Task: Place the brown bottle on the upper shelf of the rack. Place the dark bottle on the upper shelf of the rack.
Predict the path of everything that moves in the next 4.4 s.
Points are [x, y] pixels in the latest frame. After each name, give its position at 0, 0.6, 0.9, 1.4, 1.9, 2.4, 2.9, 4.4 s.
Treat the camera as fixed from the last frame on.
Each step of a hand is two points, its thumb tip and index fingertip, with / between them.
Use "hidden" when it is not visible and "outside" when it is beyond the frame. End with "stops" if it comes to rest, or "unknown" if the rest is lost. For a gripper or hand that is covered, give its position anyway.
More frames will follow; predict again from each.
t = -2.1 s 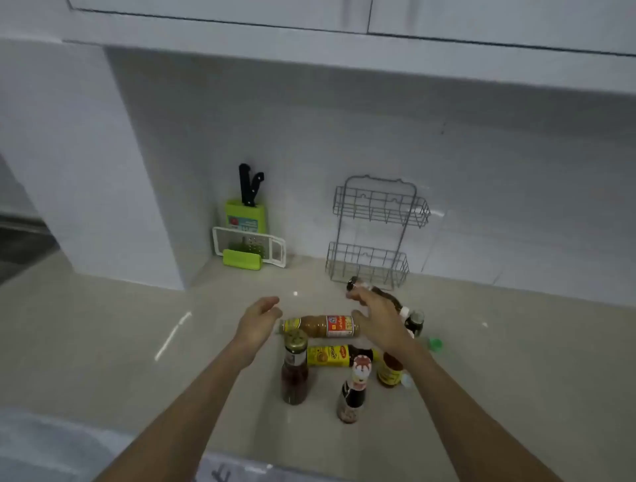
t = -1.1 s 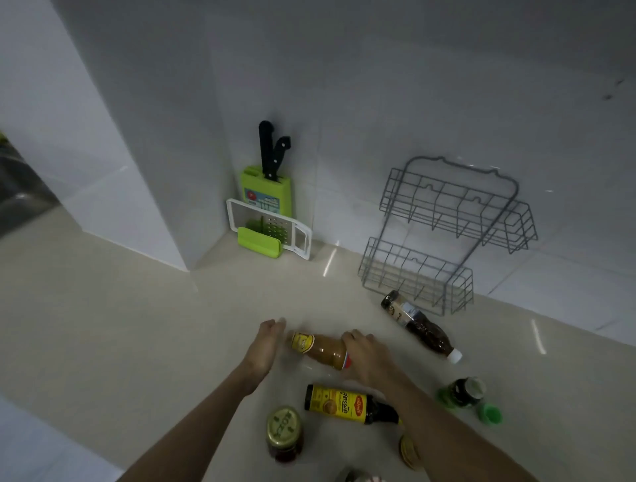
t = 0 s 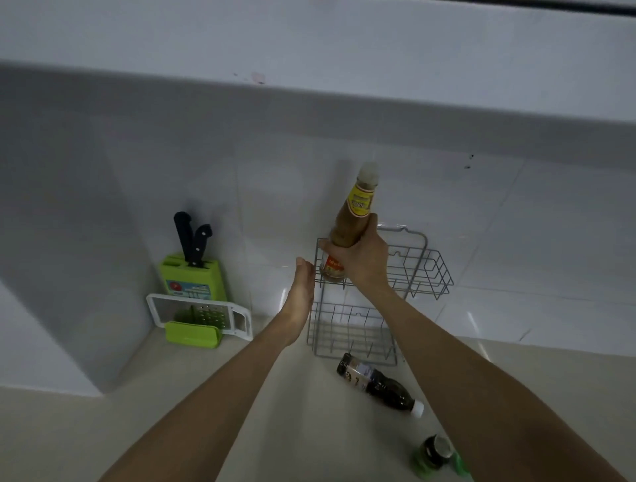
tall brown sauce bottle: [349, 226] [334, 232] stops
dark bottle with white cap: [379, 385] [379, 385] [379, 385] [379, 385] [370, 381] [364, 365] [400, 242] [364, 246]
left hand: [304, 258]/[312, 265] [299, 257]/[319, 260] [296, 255]/[311, 262] [299, 311]/[310, 312] [310, 315]/[321, 318] [298, 302]/[308, 303] [323, 243]/[310, 231] [293, 312]/[289, 296]
right hand: [317, 242]/[353, 225] [301, 245]/[342, 228] [305, 238]/[338, 233] [360, 355]/[368, 347] [389, 404]/[388, 371] [368, 367]/[371, 345] [415, 208]/[422, 195] [340, 344]/[344, 321]

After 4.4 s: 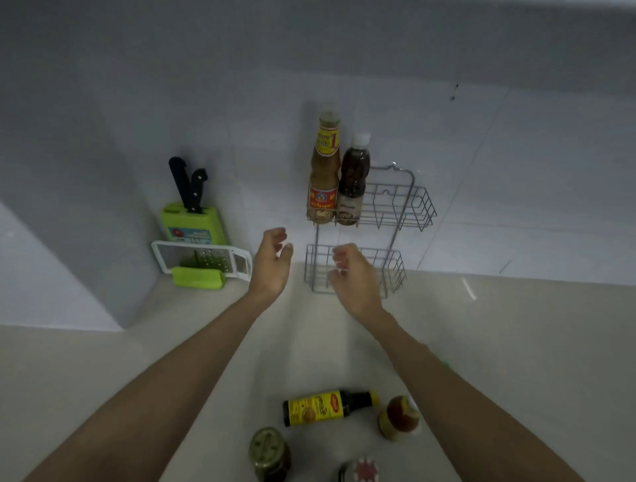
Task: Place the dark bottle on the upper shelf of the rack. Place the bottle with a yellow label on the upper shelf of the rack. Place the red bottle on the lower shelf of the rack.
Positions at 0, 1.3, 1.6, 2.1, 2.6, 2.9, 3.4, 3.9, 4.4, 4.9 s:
Maggi bottle with yellow label and cap: [326, 406] [331, 319] [389, 188] [378, 189] [377, 189] [380, 186] [379, 191] stops
red sauce bottle with gold cap: [270, 457] [270, 457] [270, 457] [270, 457] [270, 457] [270, 457] [270, 457] [271, 463] [270, 442] [266, 458]
left hand: [289, 246]/[284, 232] [278, 314]/[283, 305] [315, 217]/[297, 195] [335, 209]/[317, 179] [335, 211]/[314, 179] [334, 208]/[305, 173] [222, 413]/[263, 372] [287, 471]/[278, 451] [284, 448]/[294, 432] [286, 466]/[295, 448]
right hand: [332, 271]/[336, 252] [338, 293]/[338, 283] [415, 160]/[414, 141] [386, 161]/[384, 148] [368, 199]/[376, 170] [360, 209]/[389, 170] [301, 360]/[297, 357] outside/[267, 441] [293, 372]/[248, 360] [294, 385]/[259, 368]

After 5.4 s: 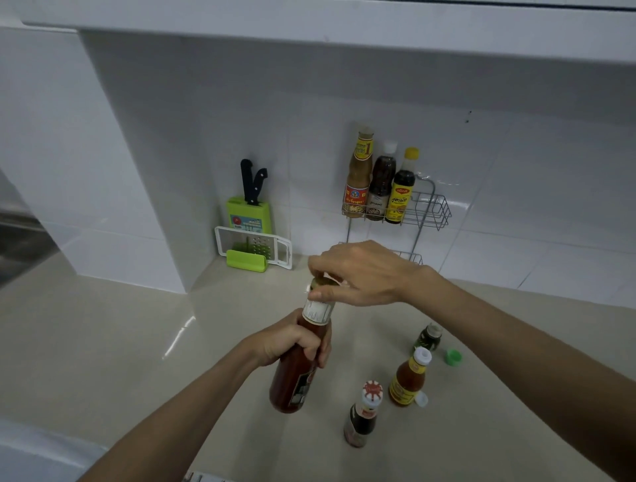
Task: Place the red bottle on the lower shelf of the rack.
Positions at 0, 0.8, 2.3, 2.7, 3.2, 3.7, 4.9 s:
red sauce bottle with gold cap: [301, 353] [306, 341] [333, 284] [347, 279] [368, 237] [357, 239] [348, 240]
left hand: [313, 358]/[322, 354] [328, 336]/[326, 333] [343, 332]/[343, 306] [360, 319]/[353, 296] [332, 281]/[324, 256] [339, 276]/[333, 256] [340, 278]/[337, 257]
right hand: [308, 290]/[319, 277] [315, 271]/[321, 262] [326, 220]/[337, 228] [338, 273]/[344, 263] [357, 243]/[370, 235] [344, 244]/[355, 238] [346, 250]/[355, 241]

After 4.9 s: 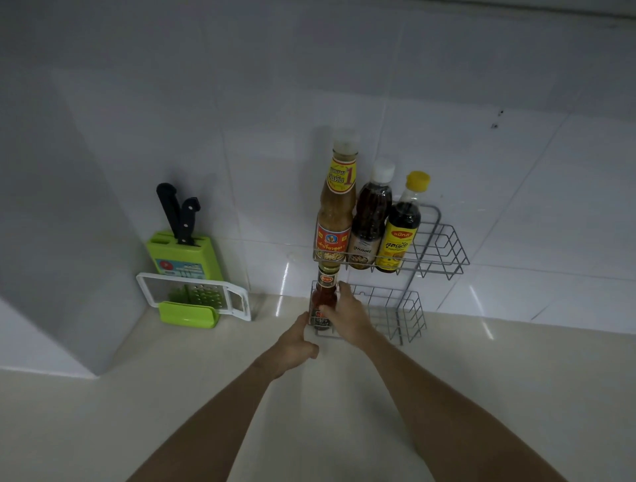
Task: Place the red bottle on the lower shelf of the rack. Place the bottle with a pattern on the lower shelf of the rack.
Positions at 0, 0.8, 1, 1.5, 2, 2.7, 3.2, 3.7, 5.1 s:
dark bottle with red-and-white patterned cap: hidden outside outside outside outside outside outside outside [375, 323]
left hand: [316, 352]/[310, 312] outside outside outside outside outside outside outside [323, 367]/[306, 318]
right hand: [322, 306]/[333, 289] outside outside outside outside outside/[393, 476] outside/[384, 455] [381, 447]/[373, 425] [364, 338]/[377, 317]

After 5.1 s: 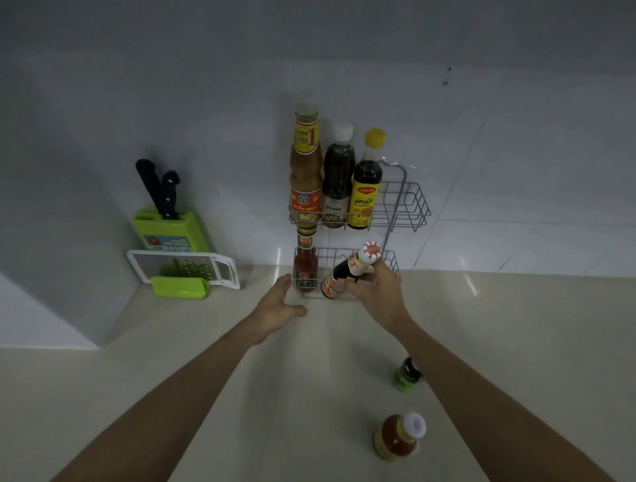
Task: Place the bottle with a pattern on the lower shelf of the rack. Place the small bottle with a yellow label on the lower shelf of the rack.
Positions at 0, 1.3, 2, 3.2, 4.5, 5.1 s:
dark bottle with red-and-white patterned cap: [347, 271] [329, 262] stops
small orange sauce bottle with yellow label: [397, 437] [397, 437] [397, 437] [419, 443] [388, 451] [372, 462]
white bottle cap: [412, 445] [412, 445] [412, 445] [440, 382] [426, 376] hidden
left hand: [306, 315]/[289, 277] [303, 299]/[301, 256] [377, 436]/[384, 375] [447, 453]/[447, 421] [423, 441]/[409, 430] [406, 453]/[400, 436]
right hand: [338, 285]/[350, 268] [326, 271]/[333, 252] [442, 343]/[432, 321] [440, 372]/[428, 360] [410, 362]/[423, 371] [377, 356]/[419, 376]

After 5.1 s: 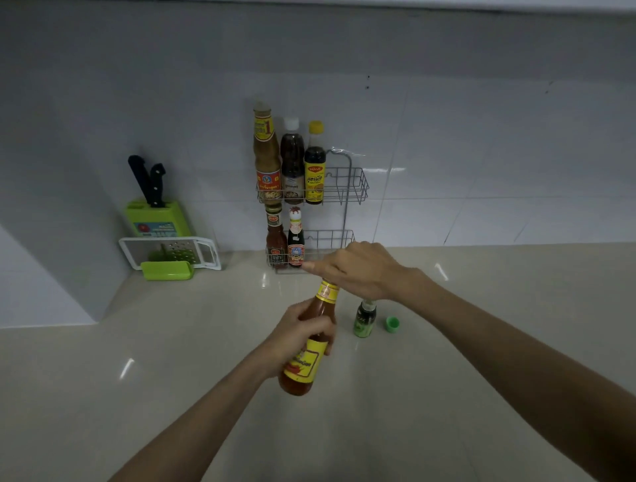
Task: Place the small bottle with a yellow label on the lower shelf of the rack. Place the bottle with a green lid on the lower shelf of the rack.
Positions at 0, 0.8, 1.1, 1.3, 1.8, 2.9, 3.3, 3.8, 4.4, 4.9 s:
small orange sauce bottle with yellow label: [311, 340] [306, 331] [320, 313] [312, 292] [320, 245] [313, 242] stops
small dark bottle with green label: [365, 319] [365, 319] [365, 319] [365, 319] [365, 319] [365, 319] [365, 319] [363, 321] [352, 303] [348, 311]
green bottle cap: [392, 324] [392, 324] [392, 324] [392, 324] [392, 324] [392, 324] [392, 324] [389, 330] [373, 285] [365, 280]
white bottle cap: hidden hidden hidden hidden [331, 206] [314, 220] stops
left hand: [335, 333]/[333, 326] [329, 329]/[315, 325] [334, 353]/[328, 320] [329, 336]/[322, 315] [314, 296]/[300, 269] [304, 260]/[296, 234] [303, 266]/[293, 241] [374, 333]/[369, 311] [364, 311]/[359, 298] [363, 313]/[362, 295]
right hand: [309, 262]/[341, 277] [319, 267]/[328, 280] [314, 251]/[332, 251] [289, 229]/[323, 244] [313, 244]/[323, 228] [307, 245]/[317, 230] [334, 236]/[338, 222] [390, 343]/[386, 323] [379, 288]/[365, 276] [361, 287]/[366, 278]

